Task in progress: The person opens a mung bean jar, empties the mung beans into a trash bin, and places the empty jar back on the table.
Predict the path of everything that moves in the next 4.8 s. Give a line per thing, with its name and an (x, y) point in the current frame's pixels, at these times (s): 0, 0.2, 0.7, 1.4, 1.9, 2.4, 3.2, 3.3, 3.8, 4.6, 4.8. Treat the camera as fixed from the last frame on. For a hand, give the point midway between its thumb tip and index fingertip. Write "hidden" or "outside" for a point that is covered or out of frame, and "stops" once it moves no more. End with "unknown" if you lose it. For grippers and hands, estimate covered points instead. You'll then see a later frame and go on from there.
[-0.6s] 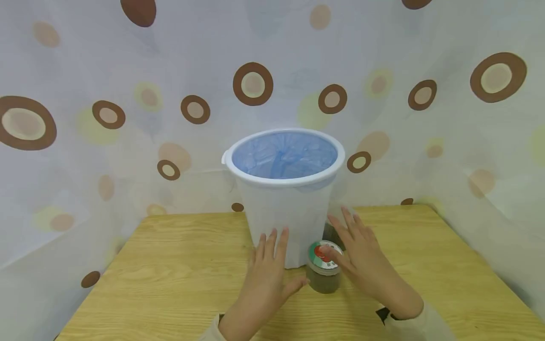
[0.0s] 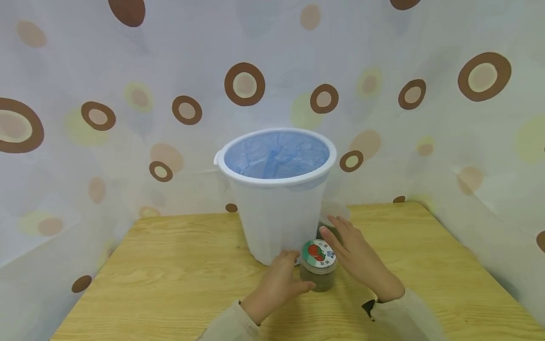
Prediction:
clear plastic jar of mung beans: (318, 273) (319, 272) (318, 273) (318, 270) (318, 269) (311, 265) (303, 260) (302, 260) (296, 257) (293, 258) (292, 259)
jar lid with tomato label: (318, 254) (319, 254) (319, 255) (319, 257) (321, 256) (318, 254) (309, 247) (310, 246) (305, 243) (302, 244) (300, 245)
left hand: (312, 267) (315, 268) (318, 266) (317, 263) (323, 266) (320, 260) (312, 256) (312, 256) (309, 253) stops

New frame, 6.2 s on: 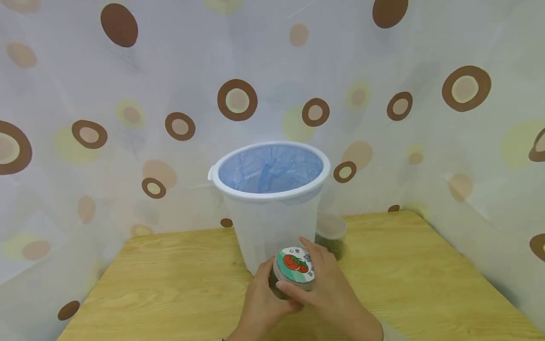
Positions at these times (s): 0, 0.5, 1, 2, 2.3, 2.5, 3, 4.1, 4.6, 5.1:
left hand: (300, 271) (299, 275) (299, 274) (302, 275) (301, 275) (301, 275) (301, 274) (307, 280) stops
right hand: (295, 254) (294, 259) (293, 259) (295, 260) (293, 261) (293, 263) (295, 257) (297, 265) (297, 259) (301, 259)

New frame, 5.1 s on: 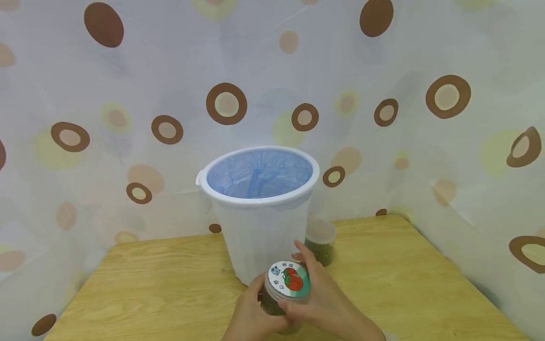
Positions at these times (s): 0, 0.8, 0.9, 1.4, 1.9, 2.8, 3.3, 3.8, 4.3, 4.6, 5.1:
jar lid with tomato label: (289, 279) (290, 281) (290, 282) (291, 283) (294, 284) (294, 289) (296, 291) (298, 292) (299, 280) (311, 266) (322, 266)
left hand: (294, 286) (294, 287) (295, 288) (295, 289) (297, 289) (295, 293) (297, 296) (299, 297) (292, 292) (286, 289) (282, 287)
right hand: (291, 264) (291, 267) (291, 267) (289, 271) (292, 274) (293, 277) (292, 284) (295, 288) (297, 273) (312, 262) (323, 260)

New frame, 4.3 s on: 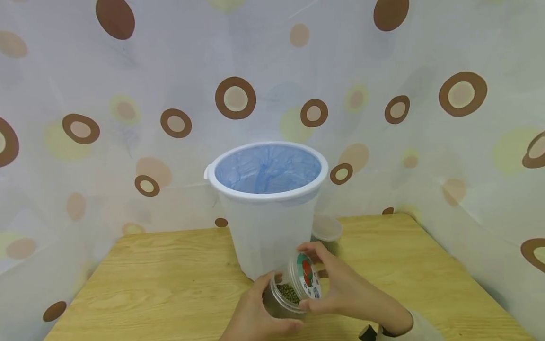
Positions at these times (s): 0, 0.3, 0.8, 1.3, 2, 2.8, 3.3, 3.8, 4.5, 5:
clear plastic jar of mung beans: (284, 296) (283, 293) (281, 291) (272, 285) (269, 284) (263, 281) (263, 280) (258, 280) (256, 280) (258, 284)
jar lid with tomato label: (307, 277) (318, 263) (329, 263) (322, 280) (314, 285) (305, 290) stops
left hand: (298, 288) (292, 285) (288, 283) (281, 279) (277, 278) (271, 274) (271, 274) (267, 272) stops
right hand: (304, 269) (319, 259) (329, 258) (322, 278) (316, 280) (314, 284) (314, 292) (317, 279) (339, 195) (326, 156)

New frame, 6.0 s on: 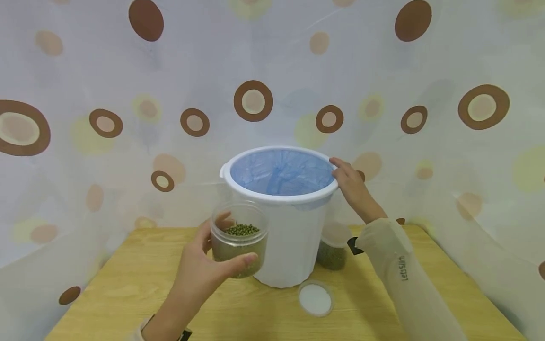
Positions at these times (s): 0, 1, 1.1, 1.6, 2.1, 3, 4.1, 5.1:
clear plastic jar of mung beans: (239, 241) (238, 148) (239, 146) (253, 145) (259, 150) (253, 157) stops
left hand: (250, 231) (248, 144) (250, 142) (261, 144) (267, 150) (263, 159) stops

